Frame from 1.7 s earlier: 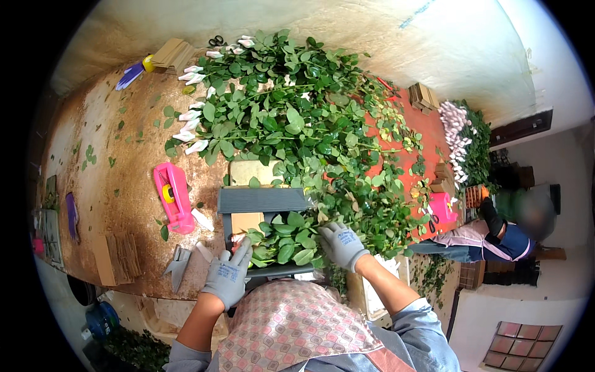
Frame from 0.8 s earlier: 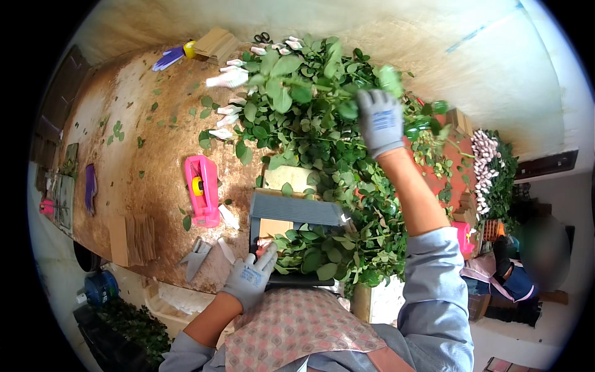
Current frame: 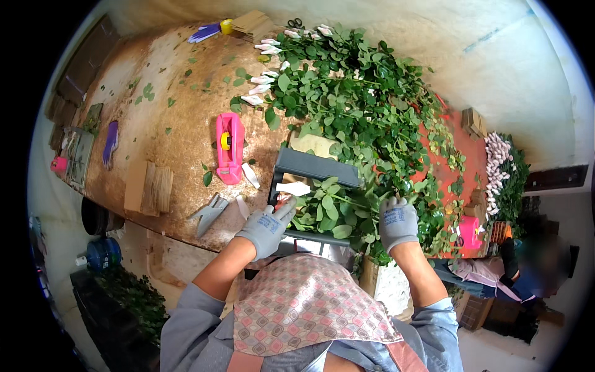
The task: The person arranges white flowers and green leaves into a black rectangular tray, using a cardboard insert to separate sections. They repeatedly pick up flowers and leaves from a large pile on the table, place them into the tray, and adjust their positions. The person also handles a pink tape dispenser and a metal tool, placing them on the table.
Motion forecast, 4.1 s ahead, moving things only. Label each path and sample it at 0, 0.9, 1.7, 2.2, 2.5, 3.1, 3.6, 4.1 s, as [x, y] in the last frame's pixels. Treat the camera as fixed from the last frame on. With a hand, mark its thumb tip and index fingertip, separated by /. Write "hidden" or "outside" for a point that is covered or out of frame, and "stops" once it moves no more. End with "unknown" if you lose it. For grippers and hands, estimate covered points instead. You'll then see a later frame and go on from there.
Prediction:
long-stemmed pink rose: [364, 206] [353, 209] [360, 204] [351, 207] stops
long-stemmed pink rose: hidden hidden hidden [335, 122] [340, 131] [393, 143] [358, 194] [351, 202]
left hand: [275, 233]/[291, 211] [267, 194]/[268, 190] [279, 221]/[288, 209] [283, 226]/[292, 205] [283, 226]/[292, 205] [282, 217]/[295, 201] [282, 216]/[295, 199] [279, 201]/[292, 189]
right hand: [383, 218]/[383, 207] [302, 194]/[302, 186] [301, 196]/[299, 188] [329, 119]/[328, 115] [324, 117]/[324, 118] [426, 154]/[418, 140] [377, 205]/[374, 195] [300, 189]/[303, 184]

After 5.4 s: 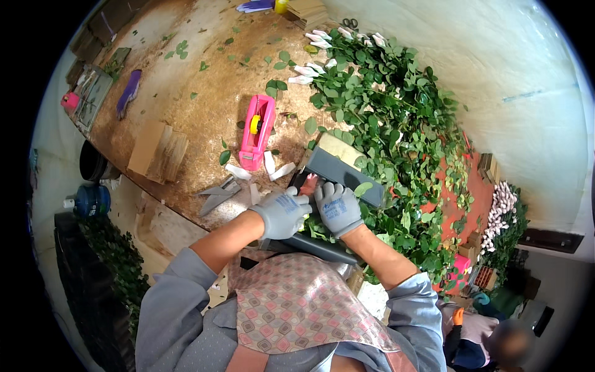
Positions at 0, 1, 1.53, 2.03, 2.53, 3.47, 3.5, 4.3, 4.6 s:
bunch of white bud sleeves: [274, 169] [274, 169] [274, 169] [274, 169] [274, 169] [261, 163] [261, 166] [236, 166] [192, 217]
left hand: [300, 221]/[304, 212] [303, 196]/[306, 186] [293, 192]/[295, 180] [300, 210]/[316, 194] [262, 185]/[265, 176] [268, 172]/[264, 162] [265, 174]/[263, 165] [233, 172]/[230, 163] [187, 219]/[185, 210]
right hand: [323, 197]/[323, 187] [316, 197]/[319, 193] [317, 204]/[319, 191] [370, 228]/[375, 215] [388, 228]/[398, 217] [373, 228]/[380, 220] [374, 228]/[381, 221] [367, 245]/[376, 234] [357, 248]/[366, 238]

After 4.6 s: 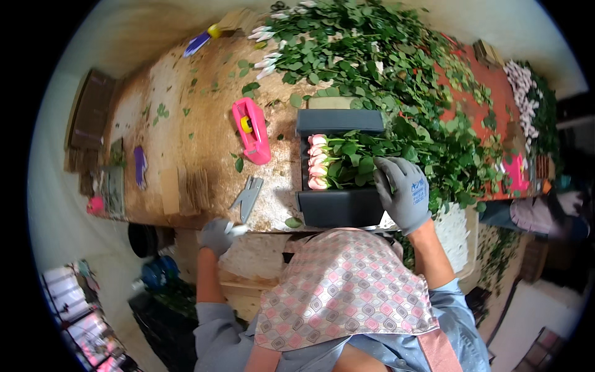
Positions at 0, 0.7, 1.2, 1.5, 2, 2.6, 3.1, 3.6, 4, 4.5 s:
black corrugated wrapping sheet: [341, 207] [344, 215] [340, 155] [343, 153] [340, 154] [336, 166] [345, 163] stops
brown cardboard insert: [170, 192] [170, 192] [170, 192] [170, 192] [170, 192] [170, 192] [174, 190] [162, 187] [256, 162] [327, 162]
left hand: [234, 233]/[230, 226] [309, 239]/[303, 215] [332, 176]/[341, 163] [327, 179]/[337, 159] [332, 184]/[339, 162] [302, 173]/[309, 162] [188, 193]/[159, 187] [169, 196]/[134, 189] [260, 170]/[252, 152] [318, 174]/[321, 170]
right hand: [378, 175]/[380, 161] [346, 229]/[349, 197] [356, 130]/[356, 122] [353, 133]/[354, 127] [346, 145]/[335, 127] [342, 164]/[328, 144] [343, 158]/[327, 141] [340, 159]/[325, 143] [341, 159]/[326, 143] [337, 163]/[328, 158]

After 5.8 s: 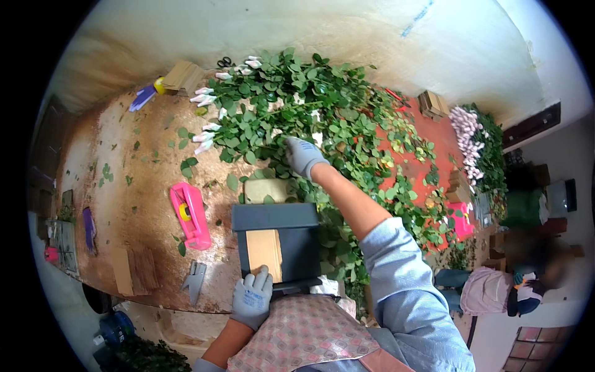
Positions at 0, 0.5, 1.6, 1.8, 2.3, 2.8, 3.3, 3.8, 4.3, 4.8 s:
leafy green stem: hidden [298, 155] [448, 232] [428, 273] hidden hidden hidden hidden hidden hidden
long-stemmed pink rose: hidden hidden hidden hidden hidden [308, 70] [300, 89] [349, 102] [348, 95] [345, 207]
long-stemmed pink rose: hidden hidden hidden hidden hidden hidden hidden [306, 133] [323, 132] [275, 182]
white mesh bud sleeve: hidden hidden hidden hidden hidden hidden [238, 93] [246, 122] [262, 128] [254, 226]
white mesh bud sleeve: hidden hidden hidden hidden hidden hidden hidden [208, 138] [239, 160] [213, 211]
left hand: [267, 291]/[268, 277] [266, 295]/[269, 282] [259, 286]/[263, 271] [259, 287]/[264, 272] [266, 289]/[268, 275] [262, 304]/[265, 286] [255, 307]/[259, 288] [253, 297]/[260, 280] [271, 284]/[270, 277] [273, 286]/[272, 276]
right hand: [288, 153]/[286, 144] [285, 157]/[285, 153] [439, 290]/[450, 281] [409, 311]/[423, 304] [418, 219]/[423, 205] [304, 71]/[303, 68] [281, 95]/[282, 90] [310, 105]/[311, 88] [329, 105]/[313, 78] [336, 220]/[322, 203]

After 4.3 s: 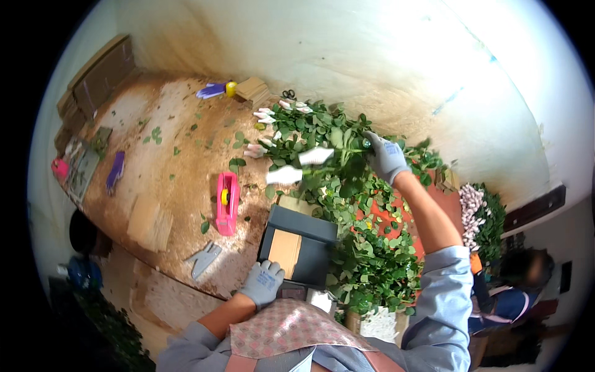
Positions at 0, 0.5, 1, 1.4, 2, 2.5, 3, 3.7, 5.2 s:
long-stemmed pink rose: [386, 151] [364, 229] [335, 278] [324, 283] [324, 285] [328, 285] [323, 284] stops
long-stemmed pink rose: [358, 175] [314, 199] [314, 199] [314, 199] [314, 199] [314, 199] [313, 203] [356, 248] [332, 271]
white mesh bud sleeve: [316, 156] [288, 224] [276, 263] [265, 270] [240, 262] [201, 229] stops
white mesh bud sleeve: [284, 176] [248, 206] [248, 206] [248, 206] [248, 206] [248, 206] [248, 206] [292, 212] [273, 267]
left hand: [277, 281]/[278, 276] [278, 284]/[280, 276] [272, 284]/[278, 275] [273, 283]/[279, 277] [233, 259]/[231, 256] [273, 287]/[278, 278] [267, 289]/[275, 279] [270, 283]/[276, 276] [256, 263]/[258, 259]
right hand: [370, 154]/[365, 132] [354, 236]/[348, 221] [310, 272]/[306, 256] [285, 275]/[280, 266] [289, 279]/[280, 267] [287, 276]/[280, 271] [304, 197]/[300, 188] [373, 262]/[369, 251] [291, 265]/[284, 256]

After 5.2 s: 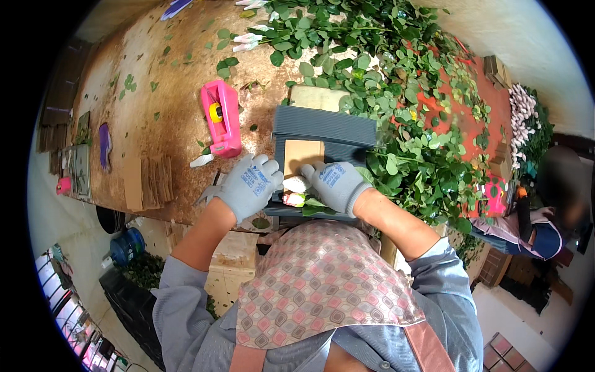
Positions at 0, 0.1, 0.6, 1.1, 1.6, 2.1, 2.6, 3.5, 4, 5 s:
white mesh bud sleeve: [295, 184] [294, 184] [234, 168] stops
bunch of white-sleeved roses: [333, 33] [333, 33] [333, 33] [333, 33] [347, 32] [350, 66] [351, 73] stops
long-stemmed pink rose: hidden hidden hidden hidden outside outside outside [449, 29] [374, 172] [374, 175]
left hand: [270, 190]/[272, 184] [267, 189]/[268, 185] [299, 218]/[302, 201] [288, 216]/[302, 198] [287, 216]/[299, 205] [279, 223]/[295, 211] [281, 235]/[292, 214] [281, 218]/[294, 205] [291, 208]/[301, 193] [282, 176]/[284, 163]
right hand: [316, 183]/[306, 171] [317, 183]/[306, 172] [310, 187]/[306, 179] [308, 190]/[303, 183] [318, 38]/[314, 27] [345, 62]/[343, 61] outside [453, 35]/[453, 27] [393, 182]/[394, 178] [314, 170]/[309, 158]

